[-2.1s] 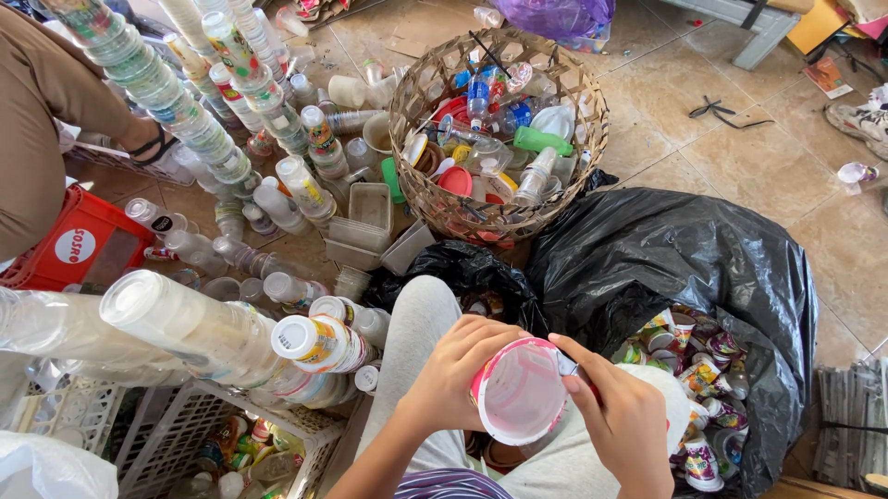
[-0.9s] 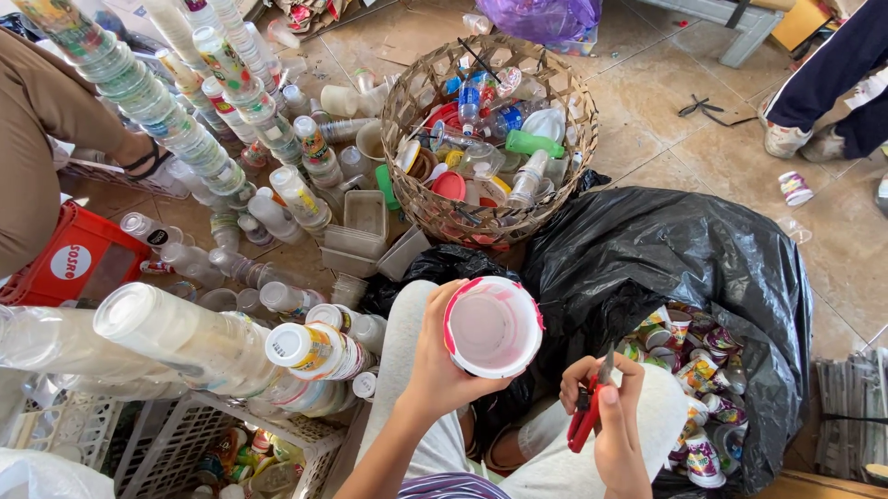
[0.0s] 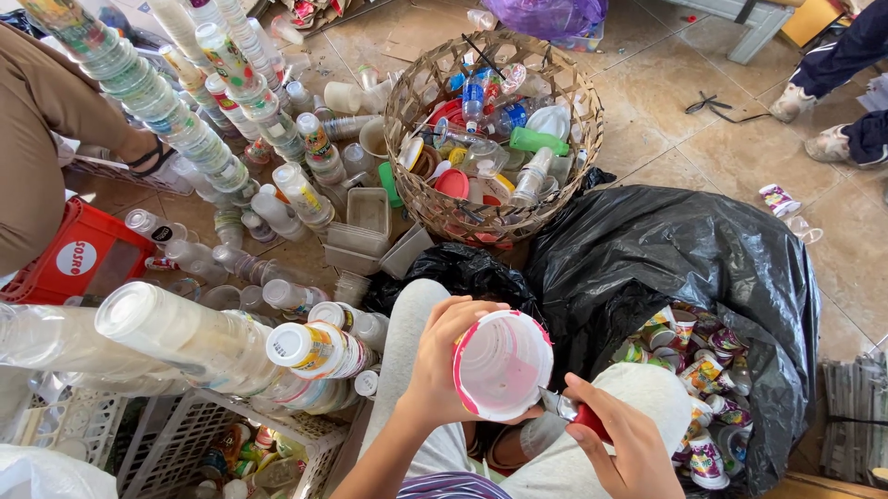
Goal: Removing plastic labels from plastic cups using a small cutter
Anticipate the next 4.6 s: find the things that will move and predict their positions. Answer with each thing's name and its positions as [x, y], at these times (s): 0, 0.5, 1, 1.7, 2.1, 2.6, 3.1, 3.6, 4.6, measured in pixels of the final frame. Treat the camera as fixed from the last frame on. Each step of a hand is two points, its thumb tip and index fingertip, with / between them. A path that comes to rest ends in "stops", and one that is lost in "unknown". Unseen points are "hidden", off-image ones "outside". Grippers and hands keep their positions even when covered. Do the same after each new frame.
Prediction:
white plastic cup with pink label: [501, 365] [518, 394] [519, 395] [507, 384] [510, 387] [512, 390] [508, 386] [508, 390] [510, 393]
red-handled cutter knife: [583, 417] [593, 408] [597, 408] [581, 400] [583, 396] [588, 397] [579, 394] [586, 396] [582, 389]
left hand: [541, 404]/[488, 316] [548, 416]/[513, 351] [549, 411]/[508, 353] [530, 419]/[509, 337] [531, 418]/[509, 338] [534, 419]/[510, 344] [527, 416]/[516, 341] [526, 427]/[516, 345] [523, 434]/[519, 346]
right hand: [566, 430]/[572, 379] [574, 416]/[574, 372] [576, 411]/[573, 373] [558, 403]/[562, 356] [556, 397]/[556, 361] [561, 399]/[565, 358] [561, 390]/[554, 358] [562, 397]/[563, 357] [554, 387]/[549, 352]

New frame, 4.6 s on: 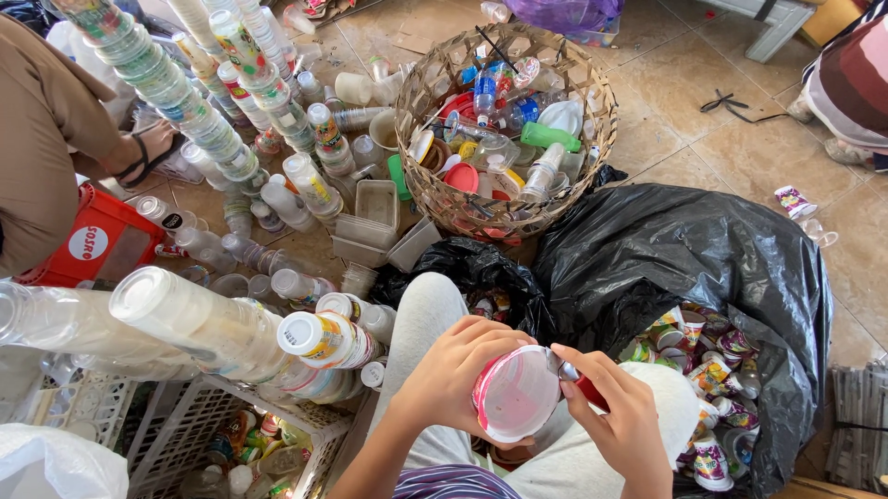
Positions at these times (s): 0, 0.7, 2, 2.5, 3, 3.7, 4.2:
white plastic cup with pink label: [516, 392] [510, 390] [498, 345] [498, 341] [494, 341] stops
red-handled cutter knife: [588, 390] [585, 392] [546, 331] [545, 336] [543, 342] [529, 345] [542, 347]
left hand: [528, 434]/[526, 345] [522, 431]/[520, 344] [512, 390]/[501, 310] [512, 384]/[504, 306] [503, 386]/[498, 307] [506, 388]/[493, 308] [504, 383]/[489, 304]
right hand: [560, 387]/[556, 352] [560, 396]/[562, 350] [523, 324]/[520, 332] [518, 328]/[518, 335] [515, 337]/[513, 340] [512, 351]/[517, 349] [514, 340]/[512, 332]

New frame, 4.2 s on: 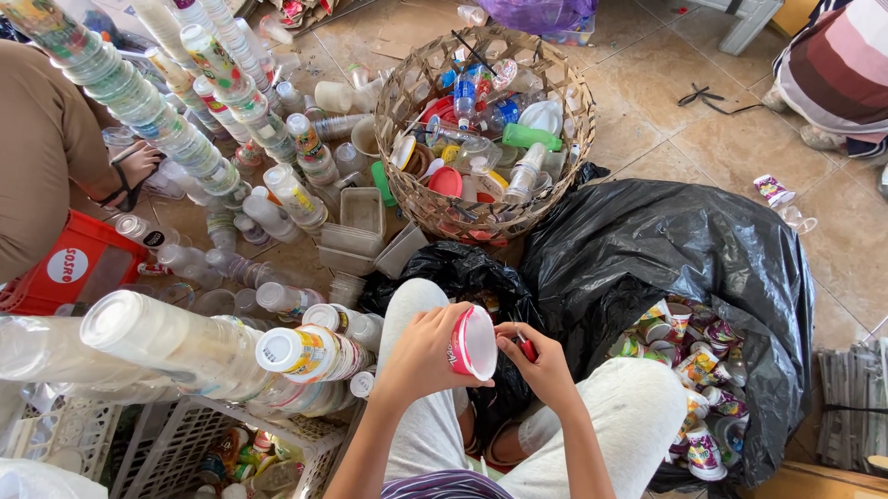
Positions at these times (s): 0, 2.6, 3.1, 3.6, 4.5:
white plastic cup with pink label: [472, 344] [476, 330] [483, 331] [502, 354] [489, 368]
red-handled cutter knife: [526, 348] hidden hidden [589, 386] [566, 345]
left hand: [488, 387]/[470, 308] [491, 369]/[470, 295] [499, 370]/[476, 297] [518, 397]/[490, 311] [501, 425]/[478, 319]

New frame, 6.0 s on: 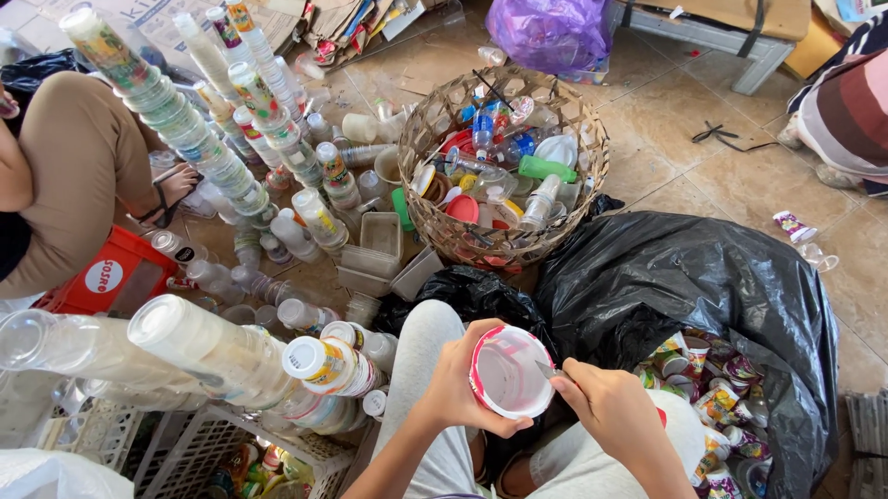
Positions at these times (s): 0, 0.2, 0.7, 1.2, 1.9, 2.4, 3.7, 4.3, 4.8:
white plastic cup with pink label: [512, 371] [512, 377] [523, 386] [520, 385] [518, 393] [517, 386] [507, 380] [505, 373] [529, 397]
red-handled cutter knife: [562, 383] [563, 385] [575, 382] [580, 390] [579, 402] [575, 401] [586, 382] [588, 378] [608, 383]
left hand: [522, 420]/[505, 330] [524, 426]/[505, 332] [535, 433]/[512, 338] [532, 440]/[510, 341] [525, 445]/[516, 349] [520, 435]/[516, 344] [528, 424]/[506, 339] [528, 418]/[497, 329] [534, 432]/[539, 357]
right hand: [555, 381]/[574, 392] [558, 385]/[575, 395] [581, 376]/[581, 389] [593, 378]/[586, 393] [593, 385]/[588, 418] [589, 382]/[568, 410] [552, 371]/[551, 370] [560, 358]/[548, 360] [557, 374]/[564, 364]

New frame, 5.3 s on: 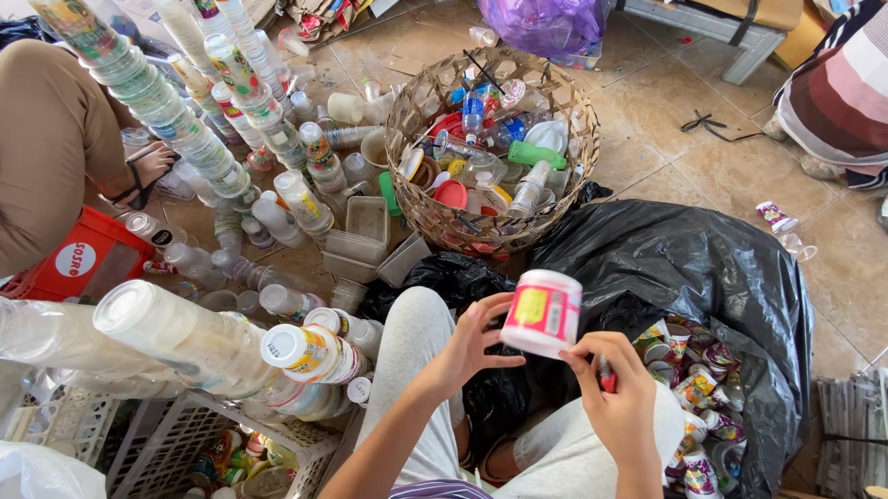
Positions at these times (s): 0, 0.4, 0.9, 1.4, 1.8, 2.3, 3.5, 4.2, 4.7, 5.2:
white plastic cup with pink label: [542, 315] [541, 306] [558, 313] [546, 325] [522, 332] [498, 314] [493, 310] [489, 305] [488, 302] [511, 305]
red-handled cutter knife: [606, 377] [640, 393] [560, 387] [563, 399] [557, 398] [551, 373] [565, 343] [558, 353] [573, 349] [589, 369]
left hand: [477, 309]/[512, 294] [525, 310]/[563, 284] [528, 328]/[565, 218] [494, 311]/[555, 234] [461, 306]/[505, 254] [437, 295]/[482, 254] [437, 281]/[482, 264] [434, 277]/[474, 264] [441, 267]/[490, 260] [469, 278]/[507, 260]
right hand: [565, 358]/[574, 355] [592, 383]/[611, 355] [553, 385]/[543, 369] [547, 388]/[545, 372] [536, 390]/[541, 369] [531, 367]/[542, 343] [551, 337]/[562, 319] [532, 335]/[535, 329] [550, 326]/[544, 319] [551, 340]/[558, 338]

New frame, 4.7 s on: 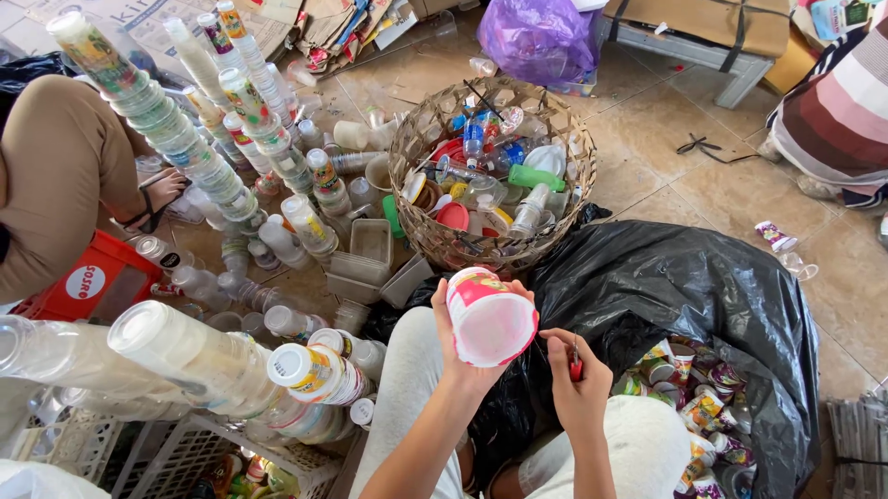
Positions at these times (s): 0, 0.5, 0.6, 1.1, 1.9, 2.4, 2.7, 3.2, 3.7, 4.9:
white plastic cup with pink label: [490, 317] [513, 321] [509, 326] [492, 337] [498, 339] [498, 342] [503, 343] [497, 336] [492, 335] [513, 349]
red-handled cutter knife: [574, 365] [591, 385] [582, 388] [555, 401] [555, 382] [560, 377] [561, 378] [543, 382] [546, 365] [575, 401]
left hand: [444, 283]/[491, 276] [471, 294]/[508, 277] [471, 294]/[506, 279] [509, 339]/[455, 288] [506, 337]/[455, 294] [507, 339]/[459, 295] [508, 337]/[464, 296] [490, 323]/[461, 292] [495, 326]/[460, 293] [538, 367]/[491, 312]
right hand: [551, 342]/[545, 335] [553, 356]/[560, 353] [551, 360]/[556, 355] [545, 400]/[545, 376] [550, 382]/[537, 364] [560, 383]/[543, 361] [560, 387]/[539, 360] [547, 380]/[530, 350] [552, 366]/[529, 363] [584, 368]/[559, 354]

